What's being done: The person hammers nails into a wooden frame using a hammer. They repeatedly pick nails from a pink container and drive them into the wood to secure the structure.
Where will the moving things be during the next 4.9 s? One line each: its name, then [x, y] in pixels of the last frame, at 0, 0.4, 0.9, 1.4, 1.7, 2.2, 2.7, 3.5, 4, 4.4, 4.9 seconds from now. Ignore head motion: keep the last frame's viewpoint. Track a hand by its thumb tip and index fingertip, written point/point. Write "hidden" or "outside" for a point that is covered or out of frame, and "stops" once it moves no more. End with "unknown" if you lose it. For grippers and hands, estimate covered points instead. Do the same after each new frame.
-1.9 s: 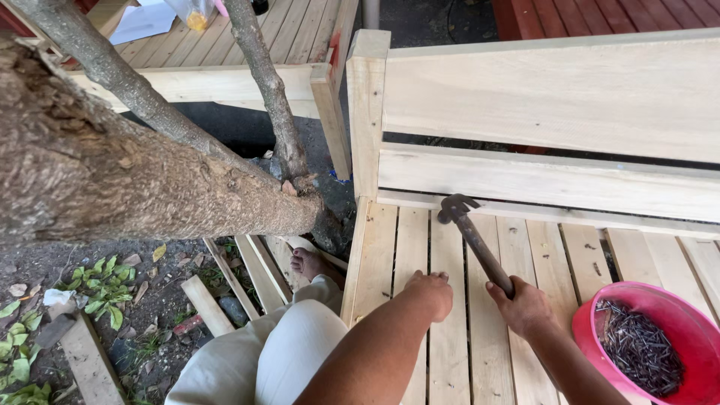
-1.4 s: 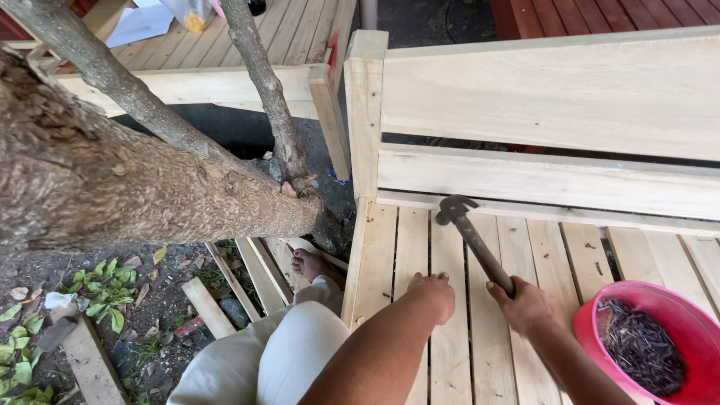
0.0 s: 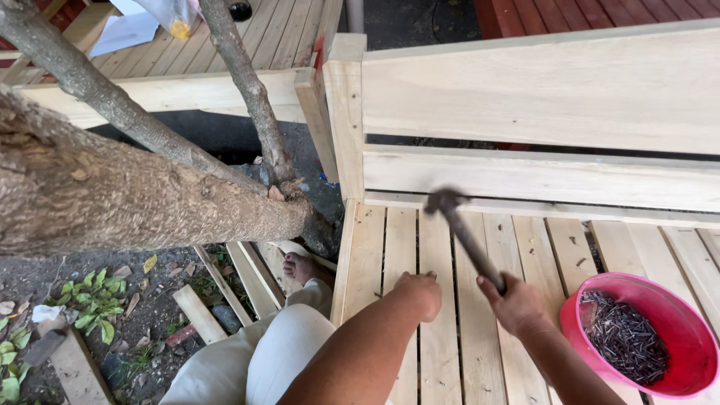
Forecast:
claw hammer: [468, 239] [478, 251] [475, 249] [477, 251] [479, 253] [482, 253] [481, 251] [480, 252] [495, 278] [502, 270] [508, 272]
small metal nail: hidden hidden hidden hidden hidden [628, 297] [607, 277] [579, 285] [461, 227] [441, 219] [442, 228]
left hand: [418, 303]/[424, 293] [453, 265]/[456, 268] [626, 362]/[630, 362] [626, 362]/[642, 364] [609, 351]/[614, 353] [634, 305]/[634, 305] [609, 282]/[612, 282] [579, 289]/[583, 292] [465, 231]/[467, 229] [440, 221]/[442, 219] [443, 225]/[449, 226]
right hand: [477, 278]/[494, 285] [489, 288]/[506, 294] [491, 297]/[501, 296] [492, 299]/[501, 299] [493, 301]/[504, 301] [490, 297]/[503, 299] [497, 298]/[508, 296] [494, 298]/[507, 294] [486, 301]/[495, 316] [495, 306]/[510, 321] [501, 310]/[514, 320]

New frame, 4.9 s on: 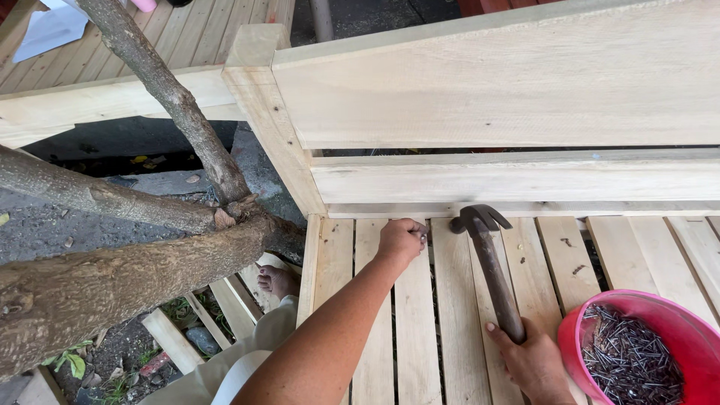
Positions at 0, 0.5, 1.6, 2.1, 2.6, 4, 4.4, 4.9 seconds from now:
claw hammer: [496, 281] [506, 280] [505, 286] [499, 283] [503, 283] [512, 283] stops
small metal nail: [421, 234] [436, 224] [451, 222] [450, 218] hidden hidden hidden hidden
left hand: [422, 230]/[429, 231] [442, 227]/[444, 224] [451, 229]/[453, 228] [450, 228]/[452, 225] [443, 237]/[439, 221] [439, 303]/[444, 286] stops
right hand: [489, 327]/[505, 334] [495, 325]/[508, 335] [496, 342]/[515, 338] [492, 341]/[518, 329] [494, 339]/[514, 328] [491, 314]/[511, 318] [489, 313]/[508, 320] [491, 319]/[510, 320]

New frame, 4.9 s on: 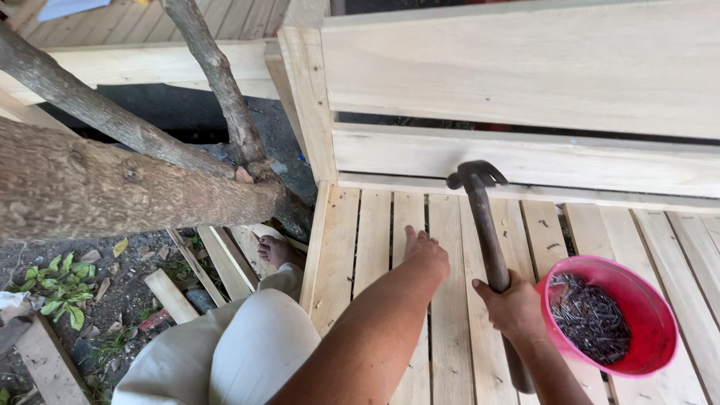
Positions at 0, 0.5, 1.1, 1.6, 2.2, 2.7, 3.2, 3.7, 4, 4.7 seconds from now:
claw hammer: [493, 256] [490, 265] [483, 261] [499, 242] [498, 241] [487, 259] [506, 262] [490, 272] [504, 266] [503, 267]
left hand: [430, 271]/[436, 255] [427, 266]/[433, 258] [424, 265]/[428, 253] [421, 258]/[431, 249] [421, 259]/[432, 248] [419, 262]/[432, 247] [420, 260]/[428, 240] [415, 259]/[422, 236] [411, 262]/[418, 247] [447, 290]/[465, 273]
right hand: [475, 283]/[491, 288] [475, 286]/[483, 285] [472, 274]/[481, 279] [487, 255]/[497, 265] [484, 251]/[493, 264] [479, 258]/[477, 272] [506, 254]/[495, 270] [486, 261]/[480, 280] [508, 253]/[493, 269] [497, 262]/[493, 281]

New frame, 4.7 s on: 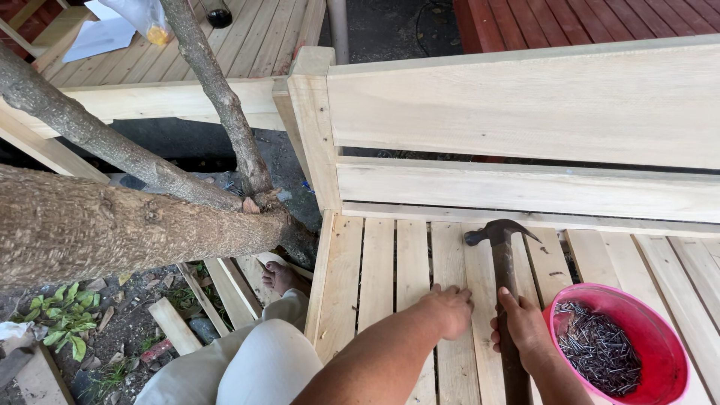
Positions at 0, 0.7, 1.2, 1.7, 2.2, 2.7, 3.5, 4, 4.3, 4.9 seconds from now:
claw hammer: [507, 295] [502, 294] [496, 285] [497, 285] [496, 286] [499, 287] [513, 299] [479, 292] stops
left hand: [452, 319]/[469, 302] [445, 313]/[456, 298] [429, 267]/[436, 258] [429, 260]/[450, 249] [445, 277]/[452, 270] [440, 277]/[442, 262] [436, 274]/[439, 264] [426, 277]/[436, 264] [423, 278]/[433, 265] [416, 280]/[425, 273]
right hand: [502, 290]/[498, 309] [490, 296]/[498, 312] [485, 285]/[500, 296] [482, 295]/[497, 298] [480, 299]/[497, 300] [481, 300]/[492, 305] [492, 305]/[494, 310] [462, 301]/[466, 304] [470, 301]/[473, 305] [470, 305]/[471, 309]

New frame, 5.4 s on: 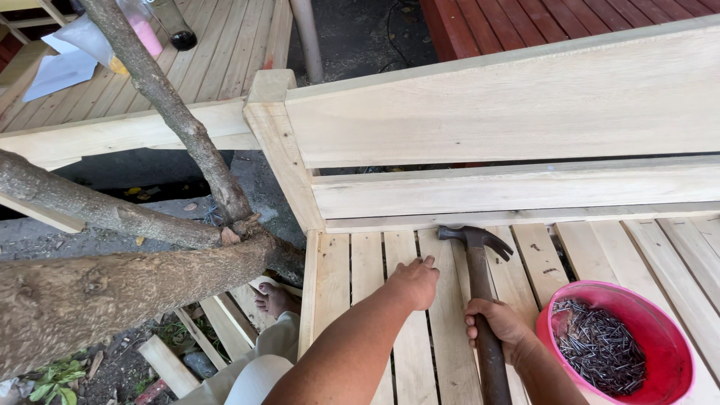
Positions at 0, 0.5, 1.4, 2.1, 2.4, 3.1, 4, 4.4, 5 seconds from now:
claw hammer: [481, 298] [481, 297] [485, 295] [481, 297] [497, 294] [500, 286] stops
left hand: [417, 291]/[431, 275] [420, 297]/[432, 281] [425, 291]/[438, 275] [425, 297]/[433, 280] [418, 297]/[431, 274] [398, 283]/[408, 260] [393, 278]/[400, 264] stops
right hand: [467, 307]/[470, 312] [466, 310]/[470, 314] [471, 306]/[477, 310] [465, 308]/[470, 312] [482, 307]/[486, 311] [430, 248]/[436, 242] [431, 241]/[439, 237] [434, 234]/[437, 231] [434, 231]/[436, 231]

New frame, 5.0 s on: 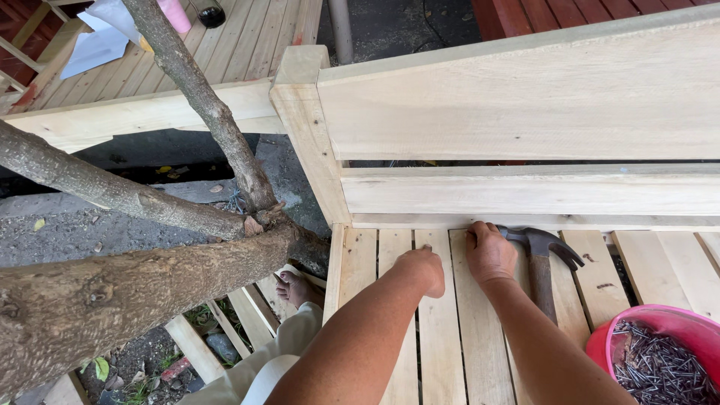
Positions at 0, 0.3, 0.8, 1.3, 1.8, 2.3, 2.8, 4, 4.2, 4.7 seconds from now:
claw hammer: [543, 296] [543, 296] [543, 296] [543, 296] [541, 303] [538, 309] [517, 257] [503, 280] [526, 263] [512, 268]
left hand: [418, 280]/[425, 264] [419, 279]/[432, 256] [418, 282]/[429, 257] [420, 284]/[433, 251] [463, 317]/[479, 298] [465, 317]/[481, 298] [473, 334]/[484, 308] [461, 311]/[482, 293] stops
right hand: [469, 231]/[472, 230] [472, 231]/[475, 231] [472, 229]/[476, 230] [472, 238]/[477, 230] [529, 290]/[544, 279] [519, 297]/[526, 279] [508, 277]/[527, 279] [498, 304]/[514, 303] [516, 290]/[530, 289] [508, 294]/[525, 302]

